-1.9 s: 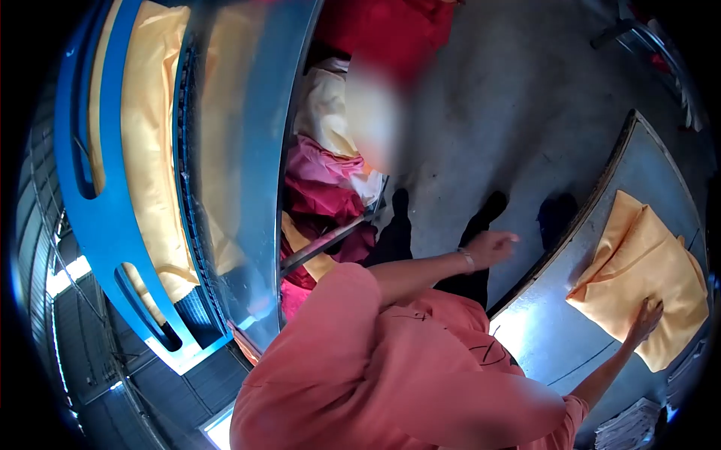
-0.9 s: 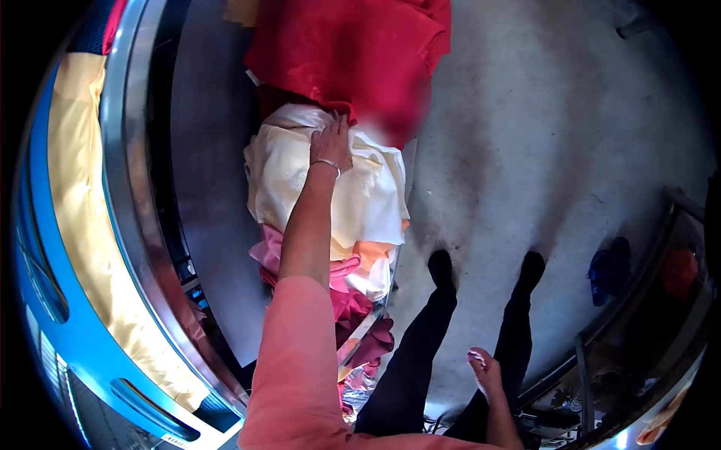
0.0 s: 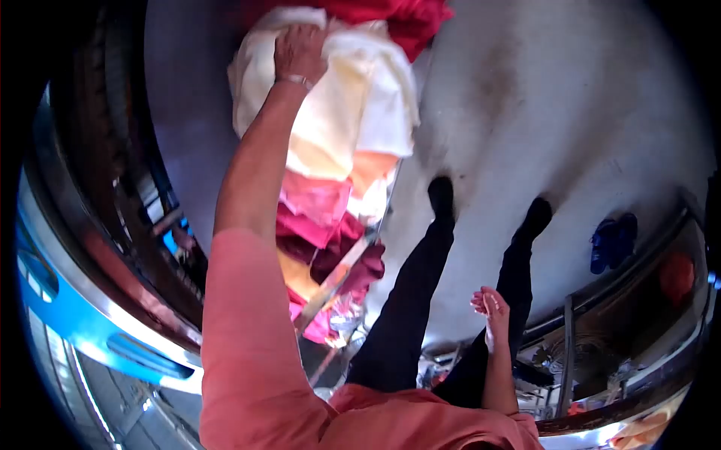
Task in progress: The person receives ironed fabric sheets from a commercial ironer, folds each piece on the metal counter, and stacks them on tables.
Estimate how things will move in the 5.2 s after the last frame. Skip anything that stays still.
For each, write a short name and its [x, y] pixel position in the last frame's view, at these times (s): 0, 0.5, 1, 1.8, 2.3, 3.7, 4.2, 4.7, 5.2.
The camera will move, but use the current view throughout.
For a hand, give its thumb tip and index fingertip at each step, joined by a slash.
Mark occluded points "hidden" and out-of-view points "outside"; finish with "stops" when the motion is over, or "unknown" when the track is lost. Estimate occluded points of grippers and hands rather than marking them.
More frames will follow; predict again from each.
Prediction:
yellow satin tablecloth: [62, 222] [62, 222] [62, 222] [62, 222] [62, 222] [62, 222] [97, 245] [128, 298] [140, 300]
cream folded cloths: [327, 101] [299, 139] [299, 139] [299, 139] [299, 139] hidden hidden hidden hidden
light pink cloth: [313, 197] [283, 187] [266, 214] [266, 214] [266, 214] hidden hidden hidden hidden
left hand: [322, 56]/[324, 30] [314, 195]/[318, 201] [310, 235]/[300, 234] [402, 318]/[397, 305] outside [132, 260]/[125, 259] [155, 272]/[150, 266] [253, 375]/[252, 370] [254, 378]/[256, 376]
right hand: [487, 293]/[482, 289] [480, 297]/[476, 294] [472, 297]/[468, 295] [478, 318]/[476, 313] [517, 402]/[517, 366] [94, 258]/[87, 252] [94, 260]/[87, 255] [52, 127]/[58, 123] [55, 130]/[68, 103]

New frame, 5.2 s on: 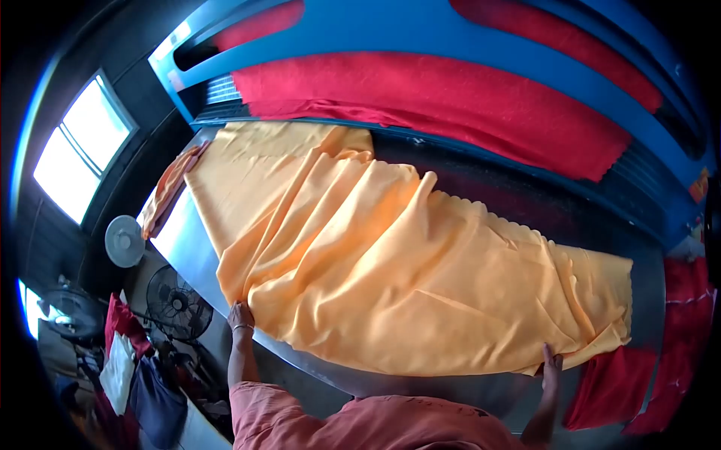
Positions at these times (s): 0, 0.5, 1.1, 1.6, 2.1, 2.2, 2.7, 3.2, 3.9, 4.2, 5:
yellow satin tablecloth: [394, 259] [410, 245] [448, 305] [324, 266] [323, 263] [333, 271] [422, 407] outside [467, 411] [472, 384] hidden
left hand: [245, 308]/[246, 308] [186, 222]/[192, 208] [446, 390]/[458, 381] [245, 193]/[248, 193] [251, 208]/[252, 206] [289, 213]/[292, 206] [340, 354]/[338, 335] [305, 306]/[329, 293] [341, 277]/[350, 262] [406, 222]/[409, 217] outside
right hand: [549, 347]/[547, 352] [690, 241]/[696, 241] [667, 331]/[674, 324] [425, 323]/[432, 312] [468, 390]/[481, 387] [463, 386]/[472, 384] outside/[455, 445] outside outside [558, 402]/[560, 402] unknown

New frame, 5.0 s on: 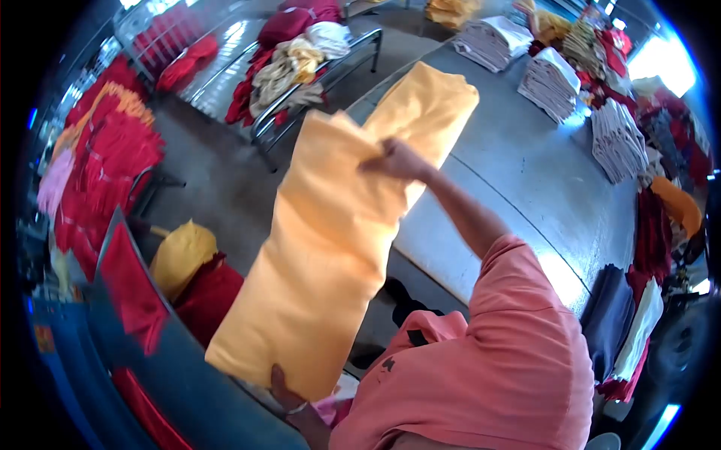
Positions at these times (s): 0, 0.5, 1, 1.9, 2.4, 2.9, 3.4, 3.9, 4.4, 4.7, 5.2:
yellow satin tablecloth: [321, 253] [419, 119] [397, 119] hidden hidden hidden hidden [352, 70] stops
left hand: [275, 371]/[276, 351] [392, 167]/[383, 172] [363, 175]/[349, 174] outside outside outside outside outside [643, 386]/[650, 370] outside outside
right hand: [364, 169]/[373, 163] [466, 141]/[464, 149] [420, 142]/[420, 150] outside outside [157, 349]/[145, 345] outside outside outside outside [247, 436]/[237, 425]

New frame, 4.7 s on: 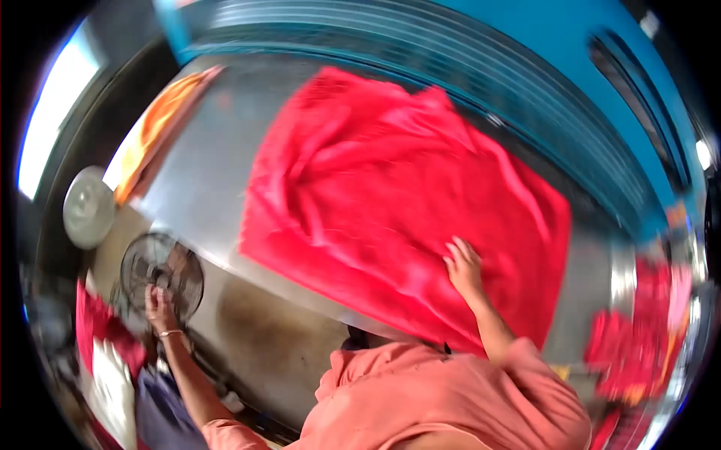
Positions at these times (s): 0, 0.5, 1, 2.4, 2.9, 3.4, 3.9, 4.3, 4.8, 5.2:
red patterned tablecloth: [400, 208] [500, 249] [569, 298] outside outside outside stops
red patterned tablecloth: [531, 88] [531, 88] [531, 88] [531, 88] [531, 88] [531, 88] [425, 115] [416, 145] [458, 232] [453, 231]
left hand: [159, 290]/[153, 282] [335, 177]/[332, 180] [504, 369]/[505, 325] [494, 445]/[508, 434] outside [471, 291]/[473, 286] [423, 130]/[424, 125] [381, 226]/[391, 214] [328, 249]/[332, 240] [491, 314]/[498, 292]
right hand: [450, 258]/[454, 245] [546, 331]/[550, 331] [575, 315]/[573, 309] outside outside [504, 396]/[508, 391] [487, 281]/[490, 275] [497, 282]/[497, 278] [577, 340]/[573, 335] [581, 306]/[574, 302]

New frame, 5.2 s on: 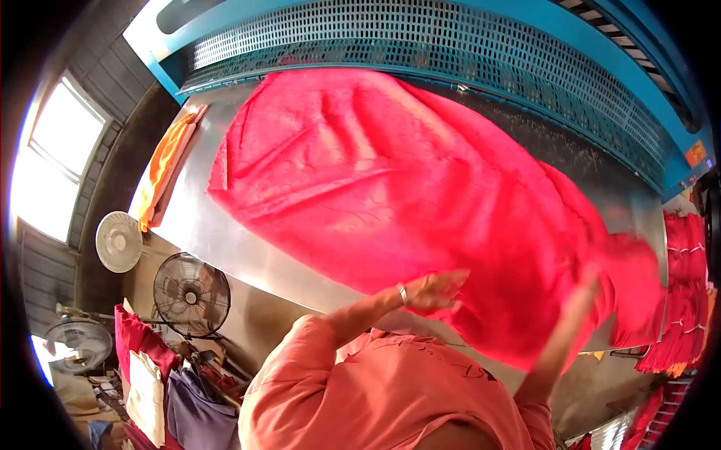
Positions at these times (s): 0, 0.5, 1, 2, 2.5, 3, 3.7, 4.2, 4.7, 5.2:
red patterned tablecloth: [422, 208] [378, 189] [427, 214] [385, 236] [430, 317] outside outside stops
left hand: [452, 293]/[462, 267] [255, 196]/[240, 192] [370, 196]/[366, 182] [261, 275]/[262, 266] [299, 273]/[306, 257] outside outside [373, 432]/[382, 431] [392, 378]/[399, 376] outside
right hand: [585, 280]/[578, 275] [476, 282]/[481, 273] [504, 325]/[511, 323] [462, 269]/[456, 264] [451, 355]/[455, 347] outside outside outside unknown

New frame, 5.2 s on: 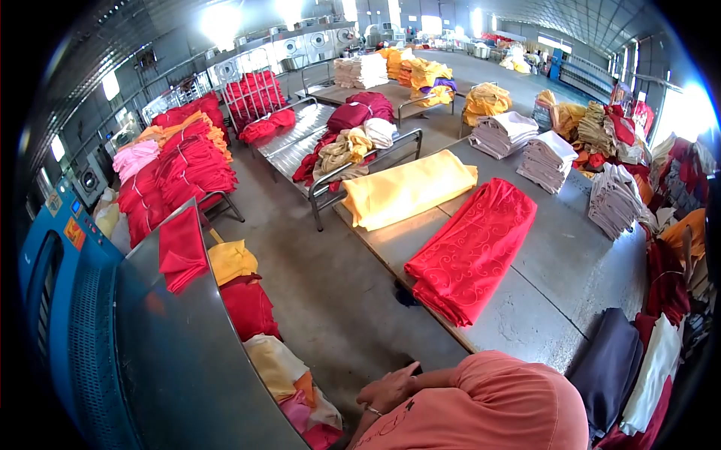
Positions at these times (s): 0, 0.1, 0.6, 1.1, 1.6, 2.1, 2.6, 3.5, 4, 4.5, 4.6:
left hand: [413, 378]/[415, 364] [422, 363]/[424, 347] [396, 325]/[397, 326] [394, 308]/[388, 308] [344, 304]/[345, 305] [330, 306]/[331, 305] [332, 298]/[330, 297] [382, 300]/[381, 301] [350, 354]/[352, 353] [365, 359]/[366, 358] [371, 350]/[370, 349]

